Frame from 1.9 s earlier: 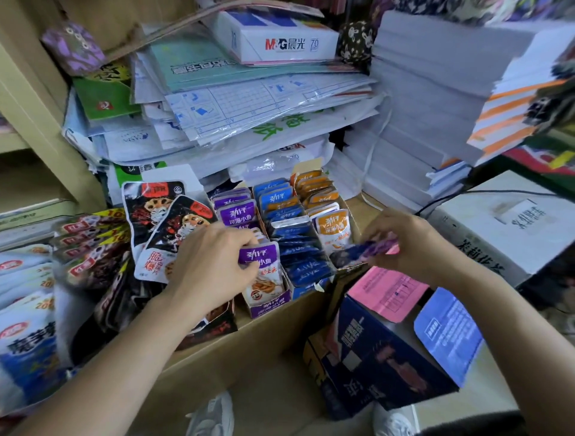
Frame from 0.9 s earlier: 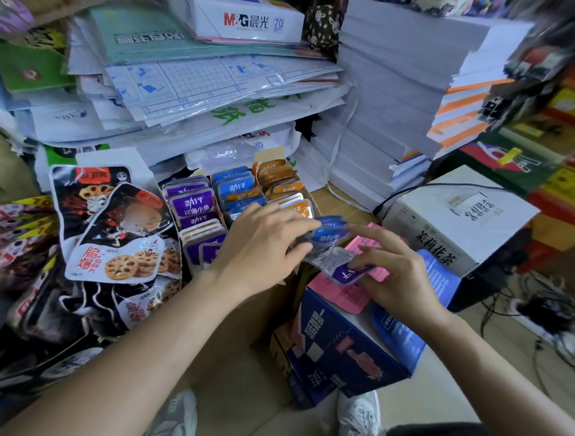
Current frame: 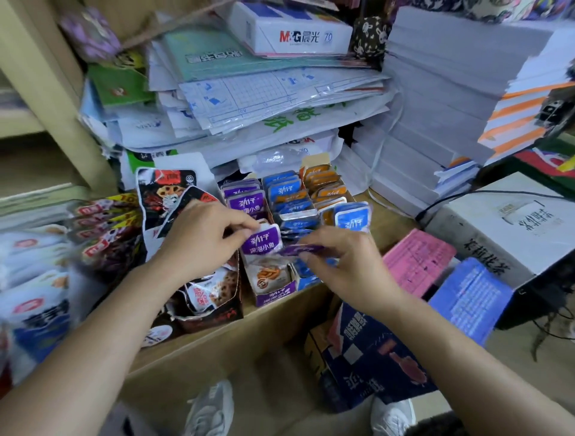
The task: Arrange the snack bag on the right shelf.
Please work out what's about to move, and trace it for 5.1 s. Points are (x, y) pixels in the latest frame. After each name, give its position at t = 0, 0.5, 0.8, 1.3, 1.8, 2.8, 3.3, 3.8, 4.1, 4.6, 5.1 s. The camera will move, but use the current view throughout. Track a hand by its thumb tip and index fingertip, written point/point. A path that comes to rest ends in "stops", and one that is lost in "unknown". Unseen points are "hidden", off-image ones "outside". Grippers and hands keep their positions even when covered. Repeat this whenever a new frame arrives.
purple snack packet: (296, 250) (272, 271) (273, 280) (281, 301) (286, 306) (286, 300) (277, 287) (273, 261) (267, 259) (275, 260) (275, 260)
bunch of blue snack packets: (352, 218) (352, 218) (352, 218) (352, 218) (352, 218) (352, 218) (352, 218) (352, 218) (352, 218) (352, 232) (364, 243)
orange and white snack packet: hidden hidden (262, 251) (262, 251) (264, 257) (269, 266) (260, 224) (237, 171) (236, 171) (275, 187) (302, 179)
purple snack packet: (264, 254) (260, 247) (265, 274) (264, 281) (267, 285) (267, 284) (267, 275) hidden hidden hidden hidden
left hand: (253, 227)/(264, 221) (239, 228)/(261, 223) (226, 244)/(256, 257) (256, 233)/(250, 223) (261, 242)/(250, 251) (270, 265)/(271, 253) (237, 199)/(238, 201) (198, 162)/(204, 160) (198, 166)/(201, 165) (235, 181)/(238, 182) (271, 174)/(271, 170)
right hand: (305, 254)/(296, 246) (270, 278)/(273, 248) (280, 291)/(289, 274) (289, 305)/(276, 275) (292, 308)/(277, 277) (290, 305)/(277, 275) (288, 295)/(282, 262) (276, 262)/(292, 220) (266, 263)/(265, 221) (364, 212)/(367, 191) (375, 251)/(380, 236)

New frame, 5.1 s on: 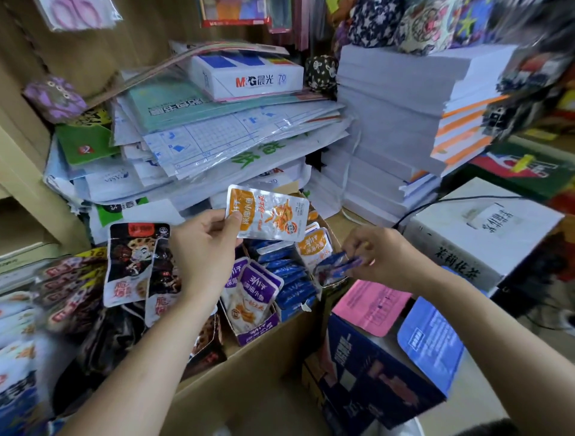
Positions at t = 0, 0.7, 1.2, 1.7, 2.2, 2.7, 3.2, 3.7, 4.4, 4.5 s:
bunch of blue snack packets: (336, 268) (340, 263) (333, 259) (337, 266) (329, 261) (339, 234) (299, 247) (294, 256) stops
orange and white snack packet: (267, 214) (269, 209) (257, 202) (244, 203) (242, 203) (217, 194) (201, 195) (211, 198) (216, 200) (221, 202)
left hand: (236, 213)/(236, 210) (239, 213)/(239, 214) (229, 210)/(230, 212) (214, 210)/(215, 212) (212, 210)/(211, 210) (187, 202)/(187, 204) (169, 202)/(170, 202) (179, 204)/(180, 205) (186, 206)/(185, 207) (189, 208)/(188, 207)
right hand: (349, 273)/(351, 258) (347, 263)/(343, 249) (340, 259)/(327, 241) (336, 271)/(329, 256) (327, 269)/(315, 245) (340, 234)/(348, 224) (312, 252)/(304, 232) (308, 259)/(297, 239) (296, 266)/(289, 248) (302, 267)/(294, 250)

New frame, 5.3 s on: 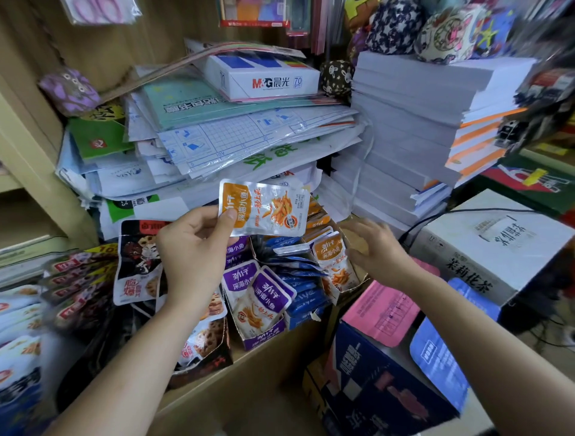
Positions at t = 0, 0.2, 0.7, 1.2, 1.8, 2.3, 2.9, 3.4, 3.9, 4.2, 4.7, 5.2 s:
purple snack packet: (263, 301) (263, 301) (263, 301) (263, 301) (263, 301) (263, 301) (263, 301) hidden hidden hidden (260, 302) (247, 314)
orange and white snack packet: (264, 208) (268, 209) (268, 212) (267, 213) (267, 212) (286, 208) (343, 234) (356, 260) (350, 254) (355, 250) (337, 258) hidden
purple snack packet: hidden hidden (331, 256) (333, 257) (348, 262) (344, 239) (405, 217) (407, 224) (386, 245) (394, 234) (362, 257) (311, 227)
left hand: (231, 210)/(233, 212) (235, 210)/(236, 210) (235, 212)/(234, 211) (234, 213)/(234, 211) (234, 212)/(233, 209) (253, 212)/(253, 211) (318, 220)/(318, 223) (343, 240)/(338, 226) (336, 241)/(328, 241) (347, 239)/(335, 215) (285, 289)/(291, 251) (240, 317)/(237, 305)
right hand: (345, 249)/(336, 222) (340, 255)/(328, 236) (334, 243)/(338, 255) (336, 247)/(326, 230) (361, 256)/(357, 248) (369, 222)/(374, 222) (434, 207)/(441, 214) (437, 215)/(440, 221) (412, 229)/(417, 235) (421, 225)/(425, 225) (379, 253)/(383, 253) (342, 228)/(349, 228)

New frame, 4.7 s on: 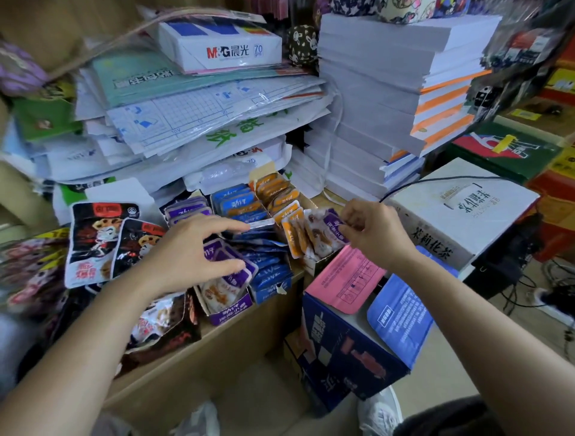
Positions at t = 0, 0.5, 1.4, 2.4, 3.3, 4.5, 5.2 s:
purple snack packet: (226, 279) (215, 291) hidden hidden hidden hidden hidden
purple snack packet: (325, 230) (264, 201) (201, 284) (215, 288) hidden hidden hidden
left hand: (244, 264)/(251, 227) (198, 294)/(193, 282) (189, 228)/(207, 221) (187, 261)/(207, 263) (257, 238)/(270, 218) (299, 240)/(275, 207) (290, 247)/(273, 204)
right hand: (343, 226)/(345, 224) (295, 201)/(301, 200) (208, 289)/(210, 276) (223, 302)/(223, 287) (300, 247)/(293, 215) (317, 254)/(310, 205) (299, 254)/(308, 234)

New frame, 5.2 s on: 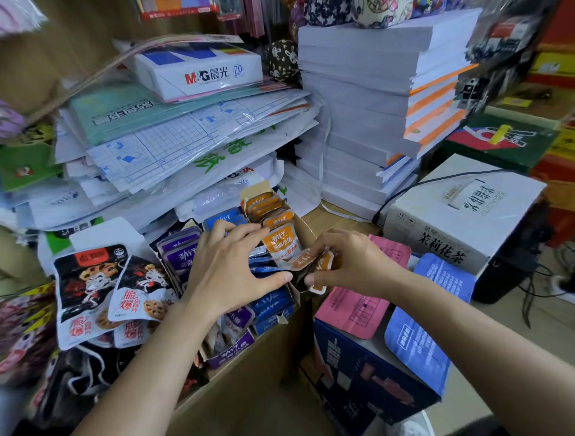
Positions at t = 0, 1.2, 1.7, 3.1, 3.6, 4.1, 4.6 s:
orange and white snack packet: hidden hidden (243, 261) (302, 197) (315, 243) (298, 251) hidden
blue snack packet: hidden hidden hidden hidden (256, 264) (255, 258) (249, 249)
left hand: (293, 273)/(270, 226) (250, 294)/(248, 272) (242, 294)/(245, 272) (247, 264)/(243, 264) (236, 250)/(238, 254) (228, 245)/(237, 242) (240, 292)/(244, 291)
right hand: (303, 278)/(310, 254) (271, 266)/(260, 255) (255, 252)/(246, 234) (324, 182)/(314, 174) (321, 219)/(315, 215) (283, 273)/(268, 226) (274, 234)/(286, 250)

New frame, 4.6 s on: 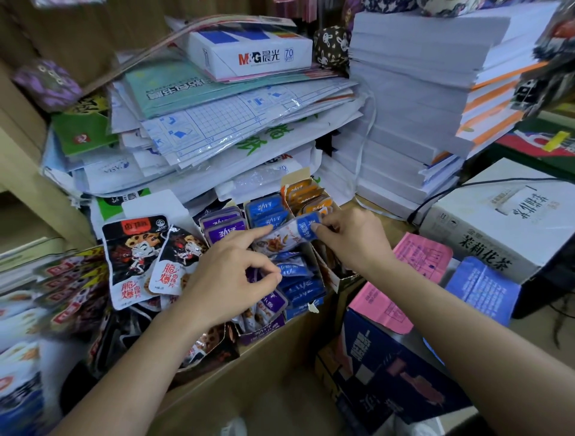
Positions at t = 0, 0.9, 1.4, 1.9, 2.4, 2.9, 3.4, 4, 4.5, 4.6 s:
blue snack packet: (287, 234) (287, 251) (284, 248) (297, 264) (297, 259) (294, 258) hidden hidden hidden hidden
blue snack packet: hidden (278, 225) (275, 239) (273, 253) (277, 247) (271, 230) (294, 245) (296, 250) stops
bunch of purple snack packets: (265, 310) (265, 310) (265, 310) (265, 310) (265, 310) (265, 310) (265, 310) (264, 294) (273, 295) (271, 297)
left hand: (279, 273)/(284, 273) (289, 265)/(280, 219) (288, 265)/(274, 239) (286, 260)/(277, 258) (280, 253)/(281, 240) (259, 219)/(262, 224) (281, 259)/(281, 242) (277, 255)/(262, 259) (291, 272)/(269, 261) (287, 268)/(268, 264)
right hand: (314, 221)/(325, 238) (302, 261)/(295, 250) (297, 256)/(292, 231) (303, 274)/(303, 257) (302, 275)/(304, 254) (309, 271)/(304, 257) (314, 233)/(322, 247) (311, 271)/(309, 230) (311, 252)/(313, 228) (308, 268)/(310, 226)

